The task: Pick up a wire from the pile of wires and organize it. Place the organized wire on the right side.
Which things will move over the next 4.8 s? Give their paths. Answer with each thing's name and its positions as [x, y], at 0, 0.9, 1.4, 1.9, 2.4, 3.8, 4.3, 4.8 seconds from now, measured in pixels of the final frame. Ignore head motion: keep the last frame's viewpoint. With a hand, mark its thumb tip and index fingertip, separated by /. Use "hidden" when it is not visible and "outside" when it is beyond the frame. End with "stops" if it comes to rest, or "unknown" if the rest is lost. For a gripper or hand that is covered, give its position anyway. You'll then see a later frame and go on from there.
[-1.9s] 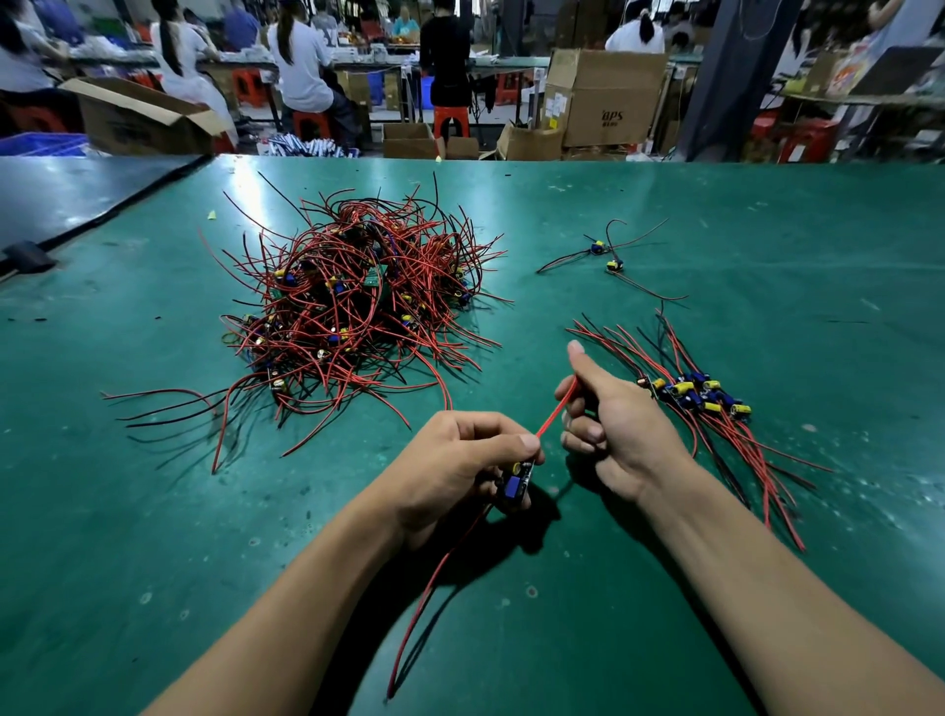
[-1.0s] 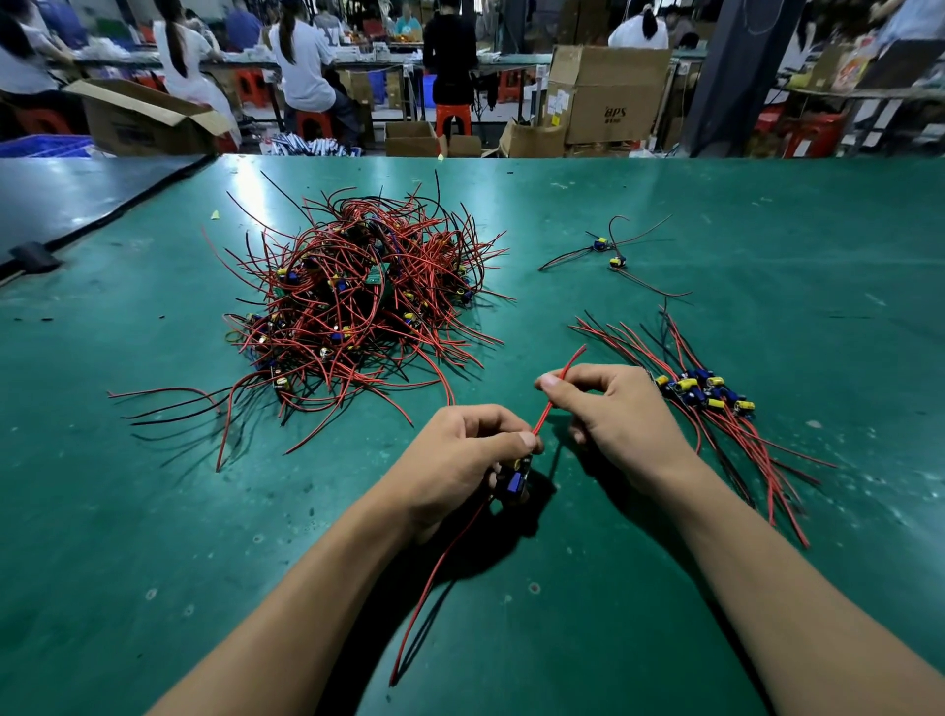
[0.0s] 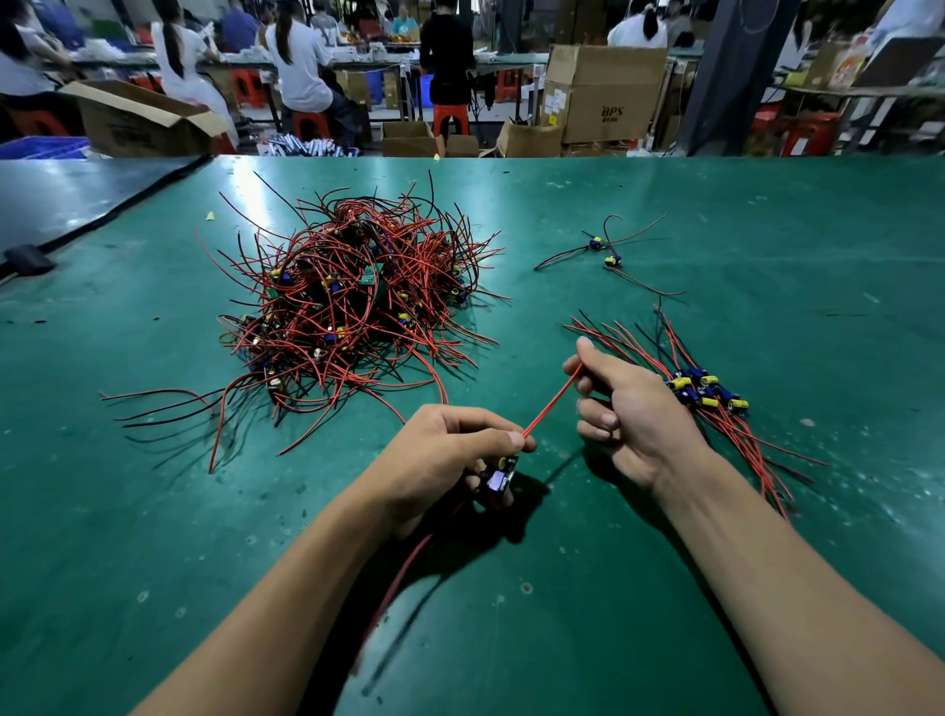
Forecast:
small circuit board with red and black wires: [499, 477] [591, 377] [636, 386] stops
small circuit board with red and black wires: [371, 273] [371, 273] [371, 273] [371, 273] [365, 273] [498, 365] [485, 311] [506, 389]
left hand: [522, 438]/[531, 447] [454, 362]/[506, 387] [463, 373]/[494, 399] [431, 381]/[446, 381] [413, 373]/[426, 367] [434, 400]/[446, 360] [472, 399]/[456, 352] [471, 388]/[489, 379]
right hand: [580, 334]/[565, 368] [574, 374]/[573, 359] [529, 397]/[524, 392] [486, 401]/[479, 396] [364, 262]/[369, 248] [498, 361]/[500, 354] [484, 304]/[470, 316] [502, 395]/[502, 381]

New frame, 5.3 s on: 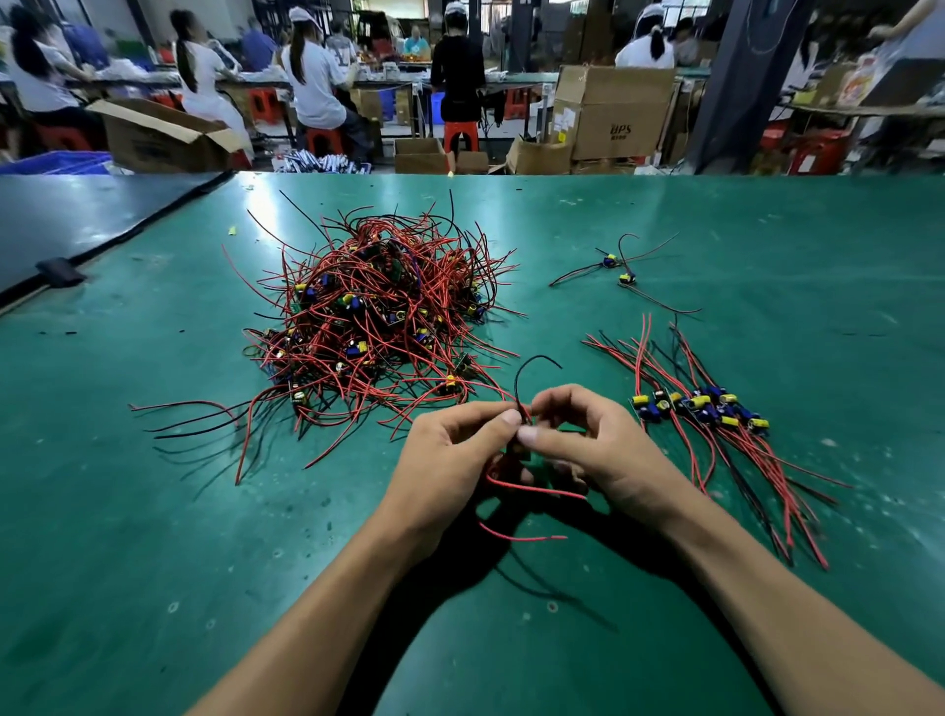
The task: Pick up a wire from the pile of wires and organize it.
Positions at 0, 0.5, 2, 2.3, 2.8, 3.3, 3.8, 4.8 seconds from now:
small circuit board with red and black wires: [523, 440] [533, 451] [516, 481] [517, 483] [523, 497] [515, 504] [494, 518] [497, 521]
left hand: [515, 419]/[530, 415] [529, 436]/[536, 432] [541, 455]/[546, 455] [539, 453]/[536, 466] [538, 437]/[545, 448] [555, 453]/[550, 467] [538, 434]/[543, 453] [546, 444]/[547, 459]
right hand: [514, 434]/[521, 414] [539, 407]/[532, 400] [531, 429]/[525, 424] [541, 388]/[547, 409] [531, 386]/[552, 434] [547, 385]/[574, 414] [523, 398]/[535, 430] [566, 364]/[564, 423]

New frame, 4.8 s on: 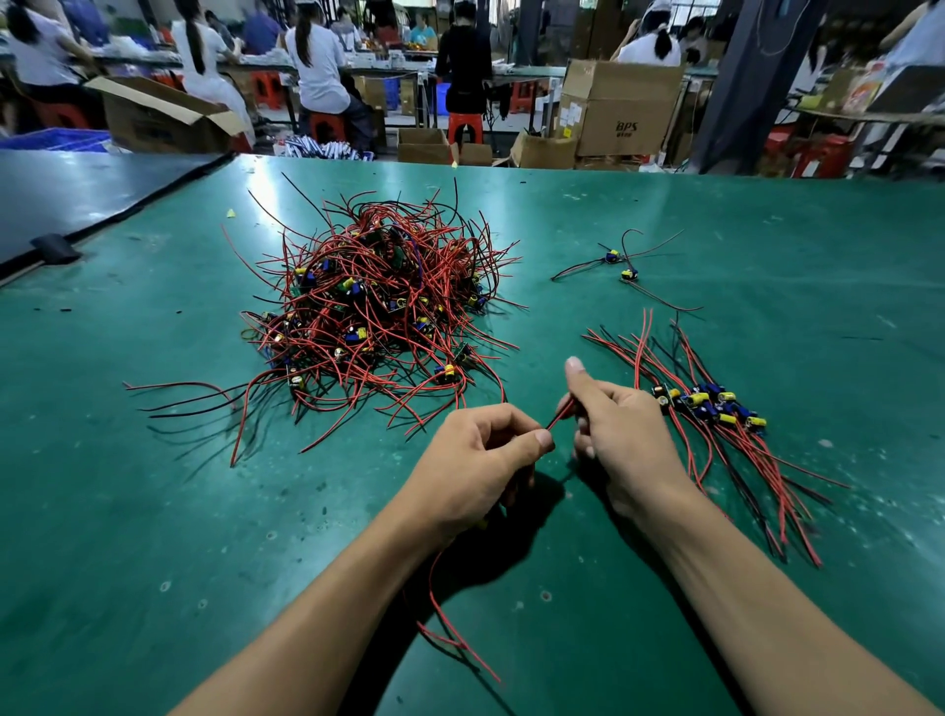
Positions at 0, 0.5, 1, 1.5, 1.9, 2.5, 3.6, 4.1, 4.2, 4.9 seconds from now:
small circuit board with red and black wires: [495, 509] [484, 515] [482, 523] [504, 493] [500, 490] [485, 425] [541, 425] [557, 443] [540, 466] [528, 479]
left hand: [545, 434]/[546, 450] [535, 426]/[549, 435] [545, 440]/[544, 454] [551, 441]/[550, 458] [537, 429]/[543, 438] [475, 367]/[480, 371] [535, 421]/[529, 424] [566, 436]/[554, 432] [562, 436]/[548, 439] [554, 444]/[547, 450]
right hand: [568, 355]/[564, 415] [531, 390]/[534, 414] [554, 379]/[562, 399] [596, 356]/[598, 389] [614, 338]/[580, 369] [467, 477]/[504, 466] [544, 409]/[525, 398] [548, 398]/[553, 400] [539, 408]/[548, 409] [541, 386]/[559, 403]

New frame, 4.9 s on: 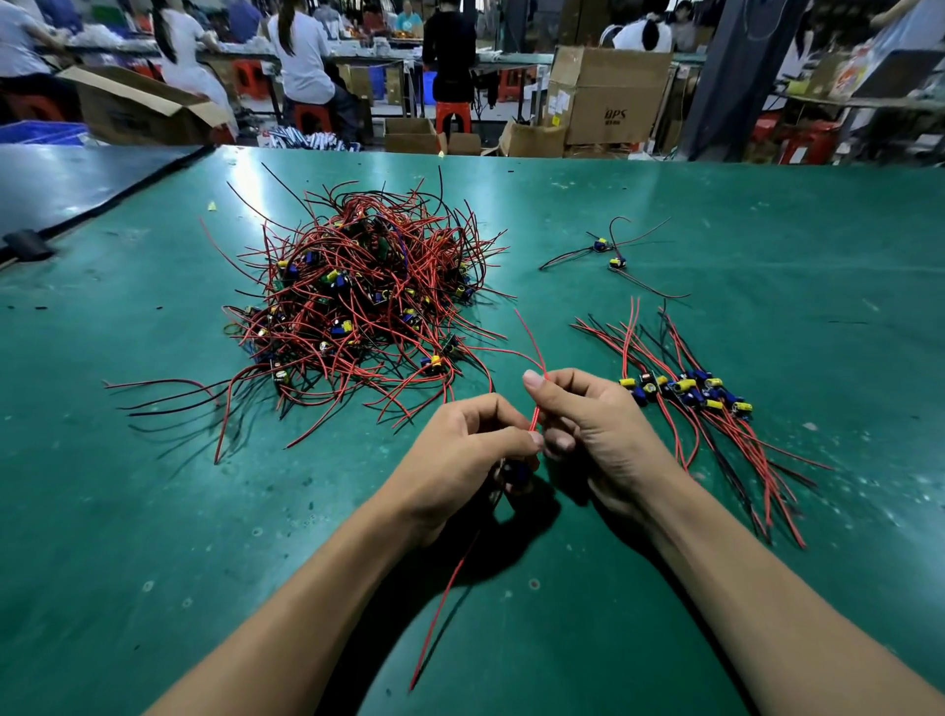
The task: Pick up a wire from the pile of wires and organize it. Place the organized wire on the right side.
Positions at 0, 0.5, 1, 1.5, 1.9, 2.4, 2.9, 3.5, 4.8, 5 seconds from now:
small circuit board with red and black wires: [514, 471] [500, 464] [506, 468] [496, 476] [493, 466] [496, 464] [499, 466] [497, 423] hidden hidden
small circuit board with red and black wires: [433, 362] [433, 362] [433, 362] [433, 362] [433, 362] [433, 362] [433, 362] [433, 362] [460, 369] [515, 380]
left hand: [540, 435]/[532, 441] [534, 413]/[540, 423] [537, 422]/[532, 436] [530, 418]/[538, 425] [527, 418]/[539, 432] [533, 415]/[543, 432] [536, 419]/[547, 435] [470, 352]/[507, 375] [440, 358]/[444, 354] [478, 366]/[484, 366]
right hand: [525, 377]/[545, 393] [529, 386]/[500, 394] [532, 368]/[536, 377] [539, 364]/[562, 398] [532, 374]/[523, 385] [569, 345]/[574, 368] [605, 327]/[589, 369] [595, 328]/[572, 368] [531, 402]/[534, 387] [516, 410]/[524, 361]

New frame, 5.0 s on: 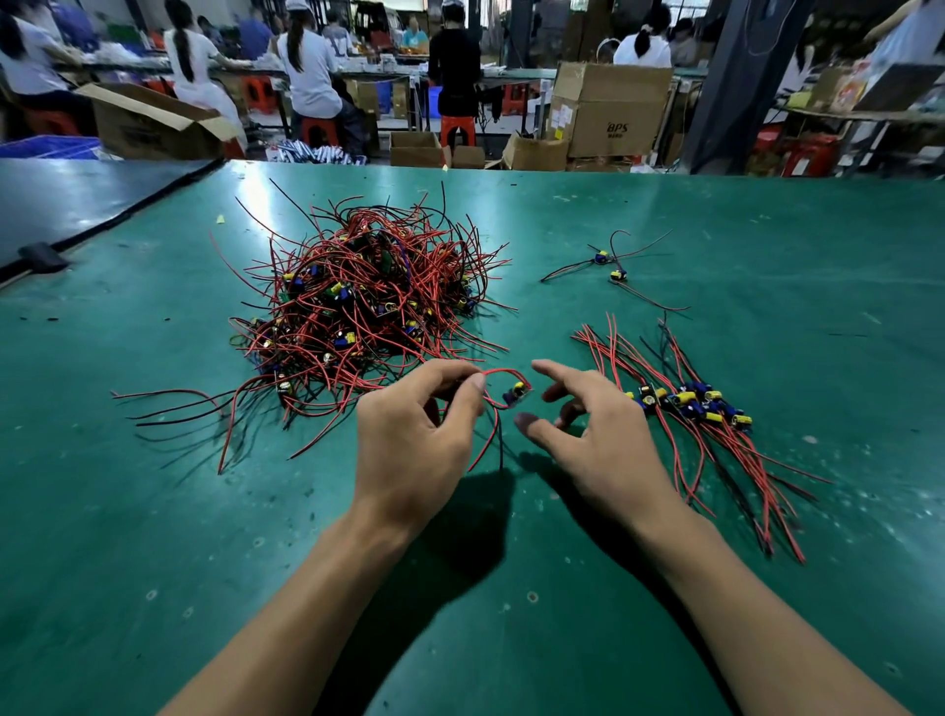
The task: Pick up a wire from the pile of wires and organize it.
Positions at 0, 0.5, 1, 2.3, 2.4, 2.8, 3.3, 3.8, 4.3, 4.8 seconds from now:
small circuit board with red and black wires: [515, 391] [557, 380] [524, 405] [515, 458] [517, 462] [513, 465] [525, 485] [523, 486] [507, 487] [500, 478]
left hand: [479, 378]/[485, 377] [490, 389]/[506, 415] [518, 404]/[525, 407] [524, 426]/[516, 441] [526, 429]/[523, 441] [525, 435]/[535, 440] [544, 457]/[545, 466] [538, 438]/[547, 454] [535, 452]/[535, 467] [528, 434]/[532, 450]
right hand: [516, 421]/[524, 373] [533, 400]/[534, 365] [518, 416]/[489, 396] [513, 399]/[508, 418] [520, 393]/[504, 412] [512, 401]/[499, 422] [562, 362]/[545, 404] [525, 378]/[518, 424] [529, 393]/[517, 437] [582, 345]/[560, 401]

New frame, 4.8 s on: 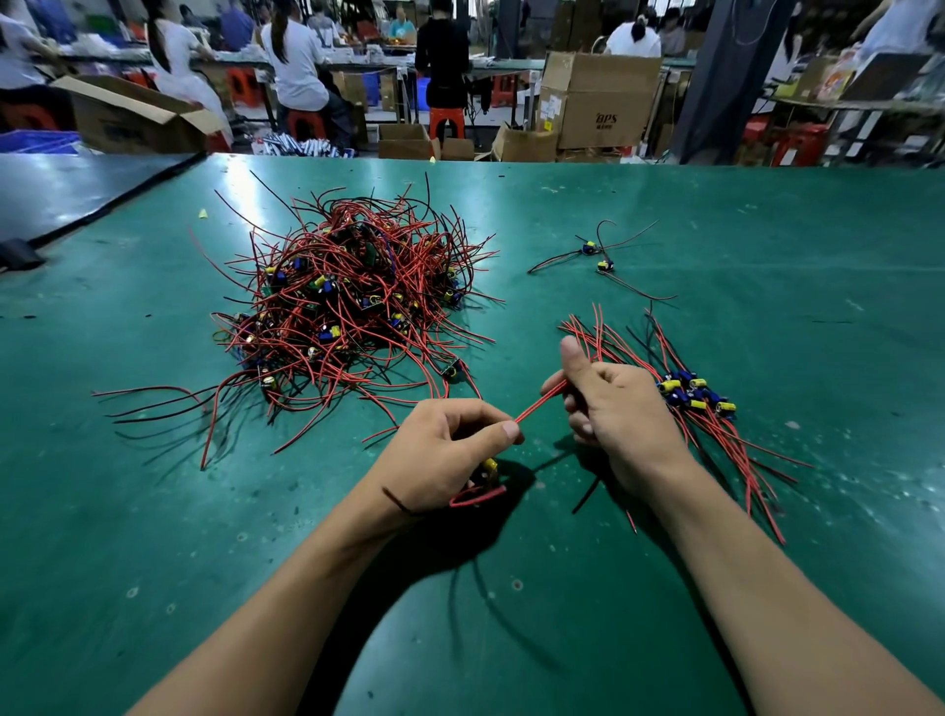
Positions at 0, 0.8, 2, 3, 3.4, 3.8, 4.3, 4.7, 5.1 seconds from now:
small circuit board with red and black wires: [484, 471] [479, 480] [484, 502] [464, 413] [480, 388] [509, 392] [506, 436] [517, 453] [509, 462]
left hand: [512, 425]/[516, 442] [513, 436]/[531, 441] [528, 466]/[535, 473] [447, 370]/[453, 393] [461, 375]/[458, 375] [480, 386]/[495, 391] [505, 425]/[498, 414] [520, 449]/[519, 430] [516, 441]/[513, 438]
right hand: [566, 335]/[545, 392] [543, 358]/[534, 373] [554, 361]/[574, 385] [481, 434]/[483, 414] [500, 383]/[503, 396] [512, 383]/[512, 392] [506, 384]/[512, 395] [501, 389]/[511, 410] [489, 391]/[509, 421]

